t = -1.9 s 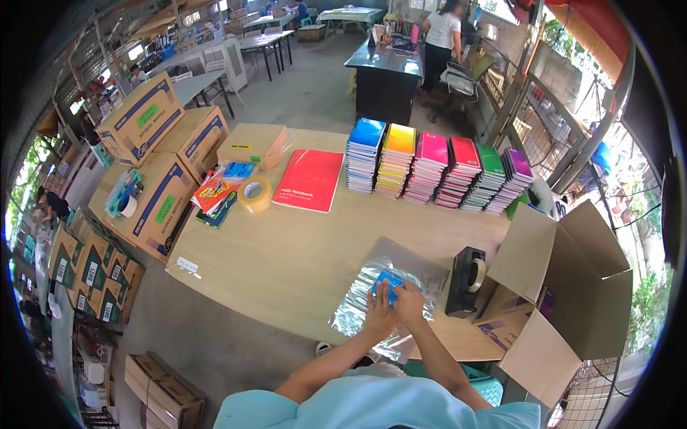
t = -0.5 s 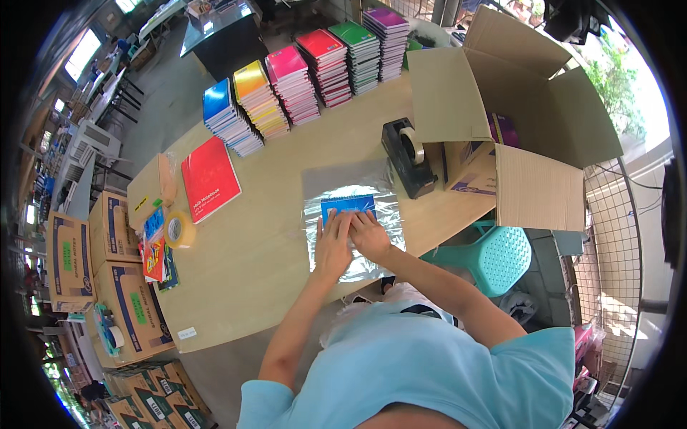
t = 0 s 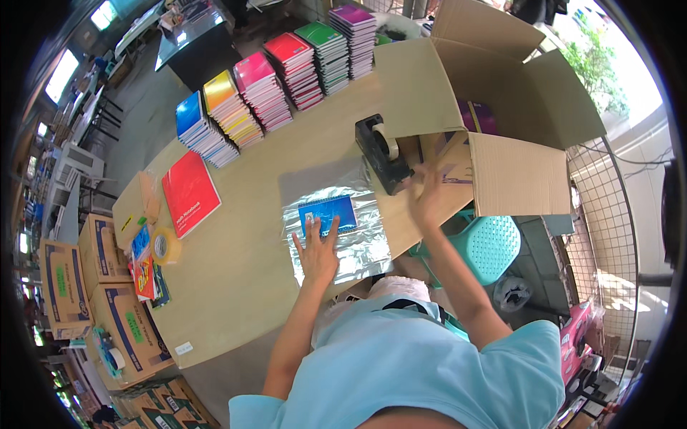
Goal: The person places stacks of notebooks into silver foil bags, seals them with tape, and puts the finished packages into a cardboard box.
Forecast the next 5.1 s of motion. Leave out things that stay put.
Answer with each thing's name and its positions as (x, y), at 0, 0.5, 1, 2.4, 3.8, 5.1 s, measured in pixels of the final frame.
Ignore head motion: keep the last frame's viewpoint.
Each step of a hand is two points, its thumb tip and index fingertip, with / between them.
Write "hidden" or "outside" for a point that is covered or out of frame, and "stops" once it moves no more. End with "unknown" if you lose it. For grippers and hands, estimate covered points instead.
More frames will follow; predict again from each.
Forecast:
left hand: (329, 249)/(336, 218) (329, 250)/(337, 218) (328, 249)/(334, 218) (361, 251)/(313, 231) (349, 240)/(350, 234) (337, 227)/(321, 203)
right hand: (406, 182)/(418, 167) (400, 164)/(403, 171) (395, 196)/(393, 196) (346, 239)/(335, 201) (336, 228)/(322, 180) (341, 217)/(332, 204)

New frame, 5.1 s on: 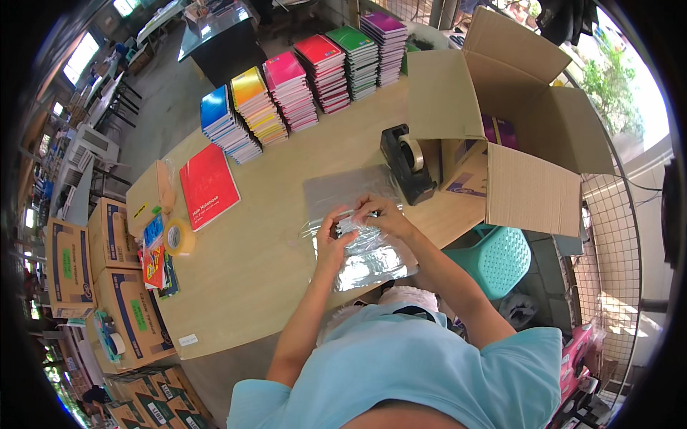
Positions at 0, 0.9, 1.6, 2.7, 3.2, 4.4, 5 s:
notebook bundle with blue and purple covers: (355, 222) (360, 227) (366, 230) (361, 232) (358, 233) (354, 240) (360, 239)
clear plastic wrapping sheet: (355, 222) (360, 227) (366, 230) (361, 232) (358, 233) (353, 238) (359, 237)
left hand: (357, 233)/(343, 208) (357, 235)/(357, 231) (361, 237)/(359, 233) (338, 238)/(337, 209) (367, 251)/(344, 216) (346, 276)/(367, 242) (363, 278)/(374, 257)
right hand: (362, 223)/(354, 210) (418, 175)/(421, 180) (371, 235)/(374, 248) (387, 232)/(377, 202) (361, 256)/(359, 203) (378, 228)/(369, 229) (363, 252)/(350, 241)

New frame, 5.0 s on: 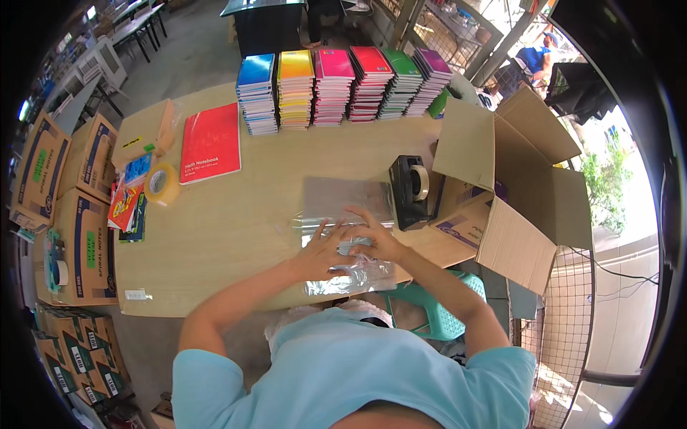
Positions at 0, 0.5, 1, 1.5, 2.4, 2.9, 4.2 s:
notebook bundle with blue and purple covers: (353, 246) (348, 247) (355, 248) (359, 244) (358, 246) (360, 244) (557, 204)
clear plastic wrapping sheet: (353, 243) (348, 245) (355, 246) (359, 244) (358, 246) (360, 244) (559, 198)
left hand: (343, 283)/(360, 266) (355, 265)/(352, 252) (355, 254)/(336, 229) (356, 248)/(356, 238) (355, 245)/(353, 245) (358, 251)/(354, 235) (335, 272)/(334, 232)
right hand: (353, 258)/(346, 244) (351, 249)/(355, 206) (374, 218)/(368, 208) (363, 253)/(360, 248) (407, 241)/(401, 244) (366, 249)/(370, 262) (557, 228)/(581, 205)

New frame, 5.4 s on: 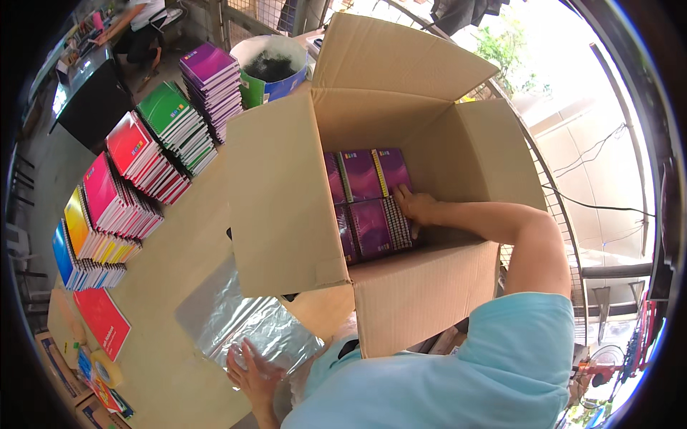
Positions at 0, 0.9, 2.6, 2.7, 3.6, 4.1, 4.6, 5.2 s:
blue spiral notebooks: (62, 253) (62, 253) (66, 247) (67, 260) (139, 269) (152, 270) (144, 280) (145, 285)
red spiral notebooks: (128, 142) (128, 142) (128, 142) (128, 142) (127, 198) (154, 281) (149, 284) (154, 292)
pink spiral notebooks: (99, 184) (99, 184) (99, 184) (99, 184) (99, 184) (100, 184) (89, 287) (135, 298)
left hand: (279, 374)/(242, 346) (285, 375)/(246, 346) (58, 260)/(61, 250) (64, 269)/(66, 254) (126, 280)/(124, 256) (135, 294)/(137, 276) (123, 294)/(127, 275) (127, 306)/(131, 288)
right hand: (413, 237)/(395, 191) (408, 210)/(396, 197) (153, 109)/(163, 101) (150, 118)/(158, 109) (116, 198)/(110, 182) (113, 200)/(99, 195) (115, 282)/(100, 297) (99, 222)/(85, 221)

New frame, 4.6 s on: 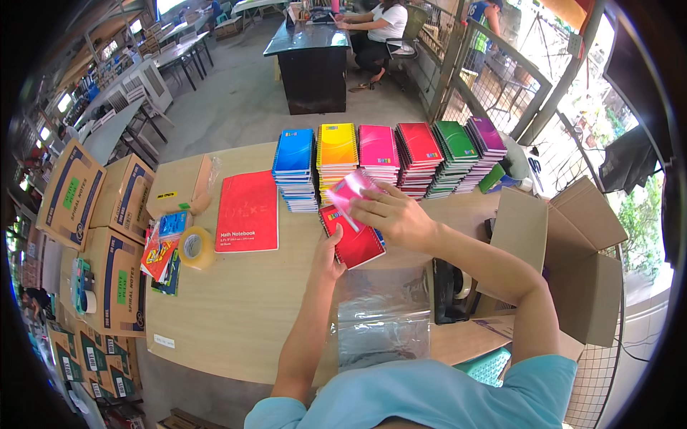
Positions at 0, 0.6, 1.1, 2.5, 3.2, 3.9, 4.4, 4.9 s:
blue spiral notebooks: (359, 232) (358, 235) (366, 237) (416, 254) (409, 253) (397, 252) stops
red spiral notebooks: (353, 237) (354, 245) (358, 246) (409, 257) hidden hidden hidden hidden
pink spiral notebooks: (354, 195) (346, 236) (355, 245) (406, 255) hidden hidden hidden hidden
yellow spiral notebooks: (338, 145) (343, 146) (354, 243) (408, 258) (406, 268) (399, 265) (396, 267) (401, 267)
green spiral notebooks: (456, 140) (456, 140) (456, 140) (425, 252) (393, 251) (383, 252) stops
single green spiral notebook: hidden hidden hidden (436, 227) (454, 194) (459, 146) stops
left hand: (338, 224)/(345, 215) (334, 235)/(341, 226) (340, 238)/(350, 228) (383, 234)/(404, 230) (382, 249)/(394, 244) (376, 257)/(384, 248) (372, 262)/(378, 249) (386, 261)/(388, 243)
right hand: (384, 214)/(360, 210) (358, 164)/(346, 151) (415, 177)/(412, 171) (420, 239)/(407, 226) (453, 161)/(448, 152) (484, 119)/(487, 118) (485, 140)/(495, 138) (495, 129)/(501, 129)

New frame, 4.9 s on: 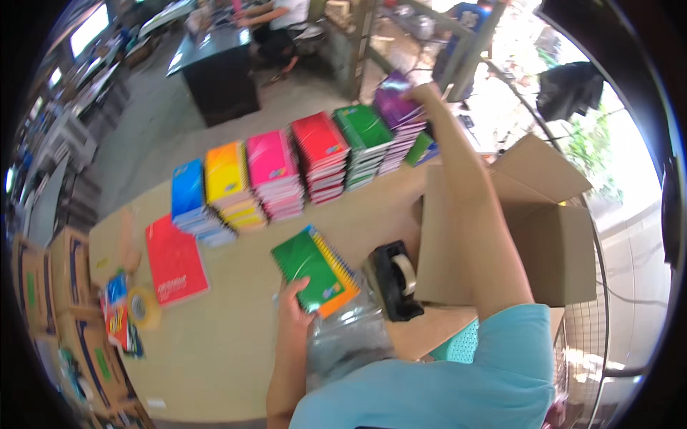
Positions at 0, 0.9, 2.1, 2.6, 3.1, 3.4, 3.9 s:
blue spiral notebooks: (320, 267) (343, 390) (333, 334) (337, 341) (345, 337) (331, 335) (327, 339)
purple spiral notebooks: (397, 100) (363, 426) hidden hidden hidden hidden hidden
clear plastic wrapping sheet: (349, 338) (349, 338) (349, 338) (349, 338) (328, 339) stops
left hand: (313, 280)/(312, 256) (337, 402)/(335, 382) (350, 361)/(316, 319) (348, 355)/(322, 324) (306, 361)/(274, 323) unknown
right hand: (416, 95)/(423, 93) (381, 372)/(343, 362) (340, 361)/(343, 312) (335, 350)/(343, 315) (330, 338)/(331, 311) (315, 343)/(316, 315) (338, 327)/(342, 308)

